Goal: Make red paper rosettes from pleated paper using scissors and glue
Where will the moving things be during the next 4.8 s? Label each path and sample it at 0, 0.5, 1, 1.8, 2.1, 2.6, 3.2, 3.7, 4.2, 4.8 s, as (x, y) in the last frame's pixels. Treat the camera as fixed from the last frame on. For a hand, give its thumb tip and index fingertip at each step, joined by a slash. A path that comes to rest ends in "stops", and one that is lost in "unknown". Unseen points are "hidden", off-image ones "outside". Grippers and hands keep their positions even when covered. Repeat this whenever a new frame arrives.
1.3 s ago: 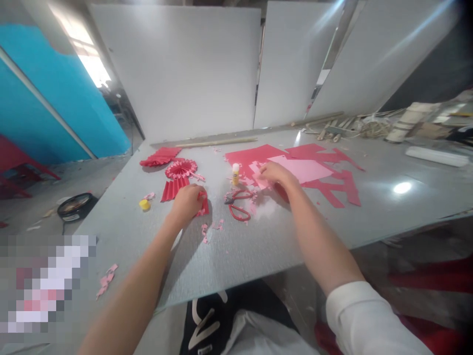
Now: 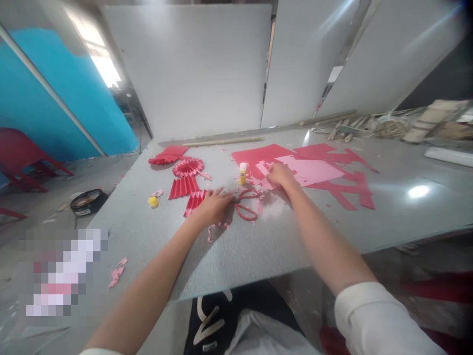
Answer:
small pink paper strip: (263, 170) (263, 171) (270, 163) (261, 195) (253, 194) (239, 192) (220, 188) (222, 184) (223, 183) (218, 186)
left hand: (218, 208)/(236, 199) (215, 194)/(220, 191) (202, 190)/(207, 184) (210, 198)/(213, 197) (206, 194)/(209, 190) (208, 195)/(211, 194) (224, 184)/(225, 189) (222, 186)/(222, 187) (226, 183)/(226, 189) (220, 189)/(218, 198)
right hand: (272, 179)/(270, 180) (272, 181)/(271, 180) (270, 169)/(271, 169) (261, 199)/(264, 198) (253, 216)/(260, 208) (263, 210)/(264, 206) (228, 190)/(224, 189) (229, 186)/(228, 184) (226, 185)/(224, 184) (219, 186)/(221, 188)

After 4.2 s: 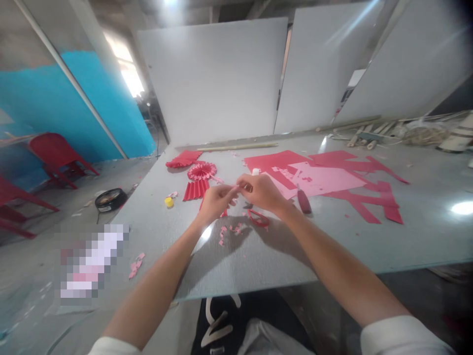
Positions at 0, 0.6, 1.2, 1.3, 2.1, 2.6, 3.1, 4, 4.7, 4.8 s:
left hand: (239, 188)/(239, 193) (233, 193)/(231, 202) (233, 189)/(231, 190) (236, 189)/(233, 189) (231, 190)/(233, 187) (229, 194)/(234, 189) (235, 186)/(233, 190) (235, 187)/(235, 190) (236, 188)/(234, 194) (235, 189)/(234, 194)

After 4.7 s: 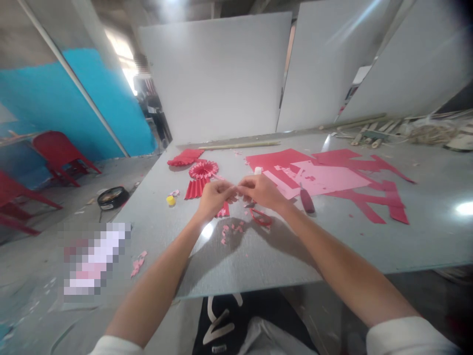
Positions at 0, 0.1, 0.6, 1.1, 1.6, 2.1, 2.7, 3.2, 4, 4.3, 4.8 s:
left hand: (238, 187)/(236, 192) (237, 187)/(236, 193) (238, 188)/(235, 193) (238, 188)/(234, 193) (237, 187)/(232, 192) (234, 183)/(232, 183) (240, 188)/(239, 184) (237, 185)/(235, 186) (232, 183)/(235, 181) (237, 185)/(236, 187) (238, 185)/(238, 188)

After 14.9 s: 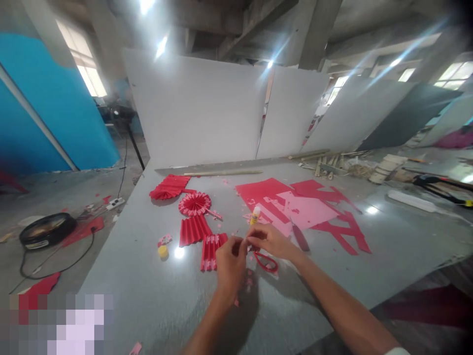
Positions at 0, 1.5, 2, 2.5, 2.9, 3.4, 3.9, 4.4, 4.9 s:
left hand: (247, 240)/(249, 247) (241, 242)/(244, 241) (245, 239)/(245, 238) (248, 243)/(247, 240) (248, 237)/(246, 242) (253, 240)/(250, 240) (243, 241)/(242, 237) (246, 239)/(243, 236) (245, 236)/(242, 240)

